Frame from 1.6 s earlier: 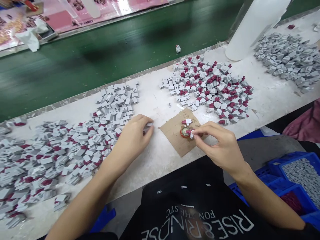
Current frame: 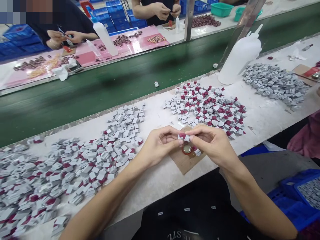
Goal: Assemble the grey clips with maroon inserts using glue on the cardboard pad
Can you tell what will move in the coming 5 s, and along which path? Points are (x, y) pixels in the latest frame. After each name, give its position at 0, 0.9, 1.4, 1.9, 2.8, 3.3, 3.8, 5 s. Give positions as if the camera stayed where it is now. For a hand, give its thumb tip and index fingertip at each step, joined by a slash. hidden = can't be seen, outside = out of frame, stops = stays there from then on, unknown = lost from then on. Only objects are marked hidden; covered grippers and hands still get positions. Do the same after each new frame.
grey clip with maroon insert: (185, 137) (113, 91) (22, 123) stops
grey clip with maroon insert: (156, 84) (135, 85) (181, 116) (196, 148) (190, 149) (189, 149) (194, 124) (104, 90)
grey clip with maroon insert: (215, 65) (215, 65) (215, 65) (215, 65) (215, 65) (215, 65) (215, 65) (153, 90)
small grey clip: hidden hidden hidden hidden (164, 136) (173, 129) (184, 122) hidden
left hand: (190, 142)/(186, 138) (124, 94)/(118, 94) (135, 112)/(134, 110) (134, 121)/(140, 120) (165, 139)/(166, 136) (177, 132)/(175, 130) (194, 127)/(188, 122) (128, 94)/(121, 92)
right hand: (187, 137)/(184, 135) (136, 90)/(137, 87) (183, 119)/(185, 114) (203, 149)/(201, 146) (196, 151)/(192, 149) (195, 150)/(192, 150) (201, 122)/(203, 121) (148, 89)/(149, 87)

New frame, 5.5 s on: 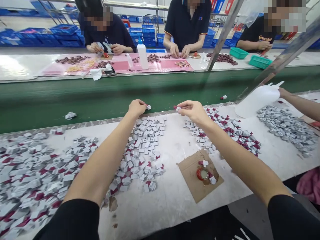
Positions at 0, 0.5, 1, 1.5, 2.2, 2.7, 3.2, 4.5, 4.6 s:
grey clip with maroon insert: (149, 107) (162, 121) stops
grey clip with maroon insert: (177, 108) (226, 162) (224, 177) (219, 178) (220, 178) (226, 175) (236, 158) (155, 115) (151, 106)
grey clip with maroon insert: (223, 97) (223, 97) (223, 97) (223, 97) (223, 97) (223, 97) (223, 97) (223, 97) (168, 104)
small grey clip: hidden hidden hidden (185, 147) (185, 150) (190, 149) (217, 151) hidden hidden
left hand: (151, 107)/(146, 104) (160, 127)/(158, 118) (172, 127)/(170, 126) (187, 151)/(185, 149) (183, 154)/(187, 149) (193, 154)/(194, 150) (225, 158)/(218, 147) (159, 118)/(159, 112) (154, 109)/(152, 106)
right hand: (175, 111)/(176, 108) (228, 163)/(225, 158) (225, 179)/(223, 175) (217, 178)/(214, 176) (218, 178)/(216, 176) (222, 173)/(222, 171) (233, 157)/(230, 153) (173, 112)/(171, 109) (166, 106)/(165, 102)

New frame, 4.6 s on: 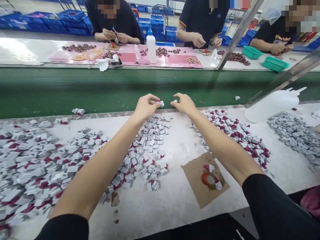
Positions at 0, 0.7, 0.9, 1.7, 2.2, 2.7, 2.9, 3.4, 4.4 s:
grey clip with maroon insert: (161, 103) (163, 114) stops
grey clip with maroon insert: (175, 101) (227, 144) (237, 156) (239, 188) (230, 187) (230, 186) (231, 187) (246, 172) (240, 161)
small grey clip: hidden hidden hidden (201, 155) (187, 150) (187, 156) (186, 151) (215, 158) (211, 150)
left hand: (161, 106)/(159, 103) (173, 120)/(173, 117) (182, 114)/(181, 116) (208, 157)/(201, 152) (191, 151)/(188, 149) (188, 158)/(189, 158) (187, 153)/(188, 151) (221, 164)/(215, 157) (225, 159)/(214, 150)
right hand: (173, 103)/(172, 100) (227, 138)/(221, 140) (246, 154)/(232, 152) (237, 186)/(231, 180) (227, 185)/(224, 184) (226, 184)/(225, 185) (226, 184)/(225, 185) (242, 168)/(236, 164) (219, 152)/(213, 149)

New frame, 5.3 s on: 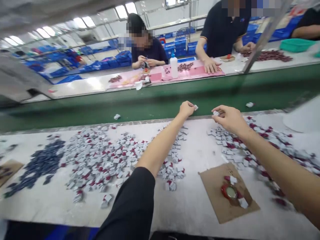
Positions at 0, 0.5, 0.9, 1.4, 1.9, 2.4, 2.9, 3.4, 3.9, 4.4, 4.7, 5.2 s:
grey clip with maroon insert: (195, 107) (138, 120) stops
grey clip with maroon insert: (216, 113) (287, 199) (280, 198) (266, 203) (263, 204) (264, 204) (290, 190) (280, 178) (221, 149) (178, 108) (194, 111) (186, 120)
grey clip with maroon insert: (250, 105) (250, 105) (250, 105) (250, 105) (250, 105) (250, 105) (250, 105) (250, 105) (250, 105) (184, 109) (216, 116) (270, 182)
small grey clip: hidden hidden hidden (205, 157) (202, 163) (200, 168) (234, 162) (240, 160) (209, 143) hidden hidden hidden
left hand: (198, 106)/(193, 105) (184, 132)/(181, 132) (182, 135)/(181, 135) (203, 159)/(208, 159) (200, 165)/(204, 164) (200, 170)/(201, 171) (238, 171)/(235, 162) (252, 170)/(245, 161) (215, 150)/(213, 144) (178, 110)/(177, 107) (193, 114)/(191, 109) (226, 146)/(223, 144)
right hand: (214, 117)/(211, 114) (288, 203)/(287, 195) (269, 198)/(269, 192) (250, 201)/(252, 196) (252, 201)/(250, 201) (251, 199)/(248, 200) (264, 178)/(262, 175) (257, 168)/(253, 163) (215, 149)/(210, 142) (184, 112)/(182, 110) (214, 115)/(211, 115) (268, 191)/(272, 184)

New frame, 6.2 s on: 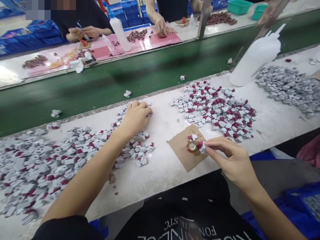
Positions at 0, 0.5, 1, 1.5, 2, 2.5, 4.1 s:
grey clip with maroon insert: (202, 147) (199, 147) (207, 132) (205, 125) (198, 125) (194, 128) (140, 87)
grey clip with maroon insert: (183, 78) (183, 78) (183, 78) (183, 78) (183, 78) (183, 78) (186, 90)
small grey clip: hidden (174, 126) (186, 125) (187, 122) (190, 124) (188, 127) hidden
left hand: (146, 117)/(152, 117) (177, 131)/(177, 127) (190, 126)/(188, 120) (194, 124)/(189, 130) (197, 127)/(194, 127) (198, 133)/(192, 130) (149, 88)/(140, 84)
right hand: (205, 147)/(203, 146) (200, 148)/(197, 148) (206, 133)/(206, 131) (204, 125)/(205, 123) (200, 126)/(200, 124) (194, 129)/(195, 126) (186, 90)/(191, 89)

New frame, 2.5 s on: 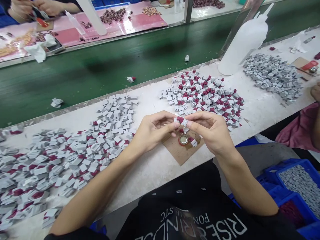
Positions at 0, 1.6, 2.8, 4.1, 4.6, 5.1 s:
grey clip with maroon insert: (182, 121) (120, 79) outside outside outside hidden
grey clip with maroon insert: (131, 79) (169, 77) (191, 108) (185, 142) (187, 143) (195, 132)
grey clip with maroon insert: (187, 59) (187, 59) (148, 62) (60, 103) stops
left hand: (187, 126)/(181, 124) (132, 80)/(120, 75) (157, 64)/(157, 69) (129, 122)/(129, 115) (131, 124)/(132, 123) (167, 128)/(170, 127)
right hand: (183, 123)/(184, 119) (172, 80)/(178, 79) (194, 117)/(193, 118) (193, 143)/(191, 143) (192, 142)/(190, 143) (197, 132)/(198, 131)

